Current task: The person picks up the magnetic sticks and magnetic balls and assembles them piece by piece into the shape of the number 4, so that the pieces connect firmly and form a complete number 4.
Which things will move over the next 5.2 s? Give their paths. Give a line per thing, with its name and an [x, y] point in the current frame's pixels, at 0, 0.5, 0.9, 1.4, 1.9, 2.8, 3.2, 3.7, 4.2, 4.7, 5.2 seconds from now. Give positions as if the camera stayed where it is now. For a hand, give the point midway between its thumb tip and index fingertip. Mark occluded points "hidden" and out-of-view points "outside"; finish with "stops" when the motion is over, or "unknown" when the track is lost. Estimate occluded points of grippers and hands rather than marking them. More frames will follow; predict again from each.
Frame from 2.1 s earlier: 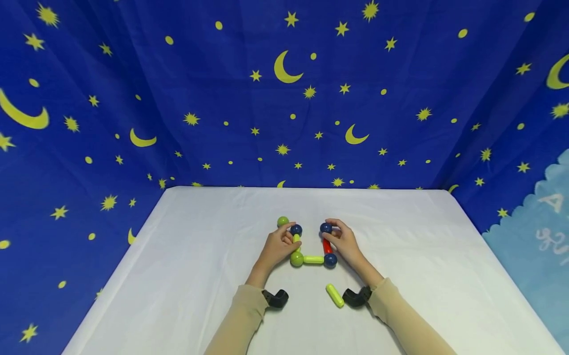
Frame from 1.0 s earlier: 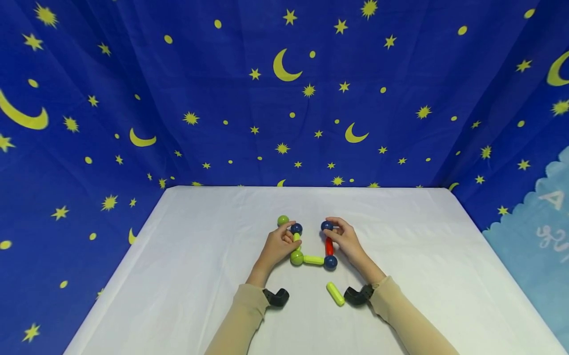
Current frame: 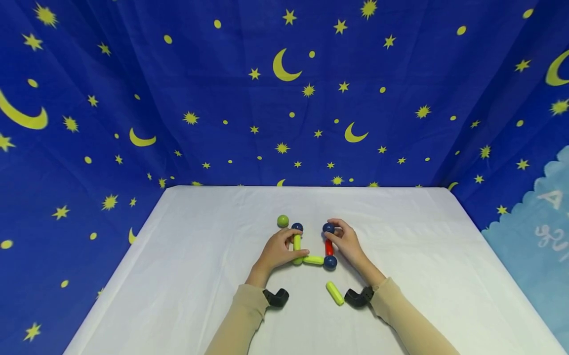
right hand: [324, 227] [324, 229] [326, 230] [326, 229] [325, 227] [331, 225] [338, 233] [342, 252] [327, 280] [325, 295] [328, 295]

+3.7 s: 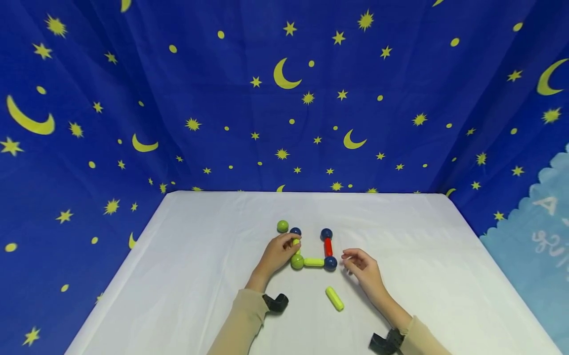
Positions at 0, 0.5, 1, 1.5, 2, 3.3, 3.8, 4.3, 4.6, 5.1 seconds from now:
lime green magnetic stick: [334, 299] [334, 299] [334, 299] [335, 299] [337, 282] [333, 277] stops
right hand: [341, 257] [327, 286] [325, 301] [328, 300] [330, 287] [333, 268] [324, 241] [303, 223] [291, 217] [282, 218]

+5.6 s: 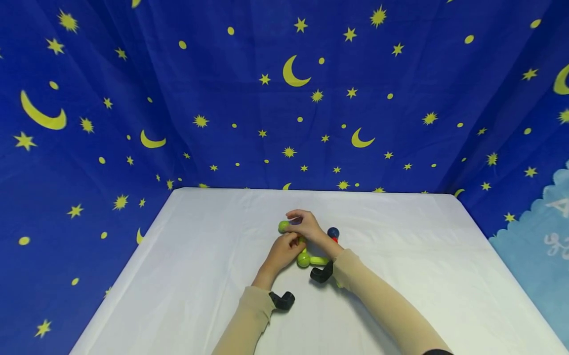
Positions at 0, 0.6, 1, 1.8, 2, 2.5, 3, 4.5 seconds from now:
lime green magnetic ball: [284, 227] [281, 228] [283, 226] [301, 217] [306, 220] [320, 234] [331, 251] [344, 294]
right hand: [284, 222] [276, 225] [278, 224] [298, 215] [303, 218] [316, 232] [329, 249] [340, 294]

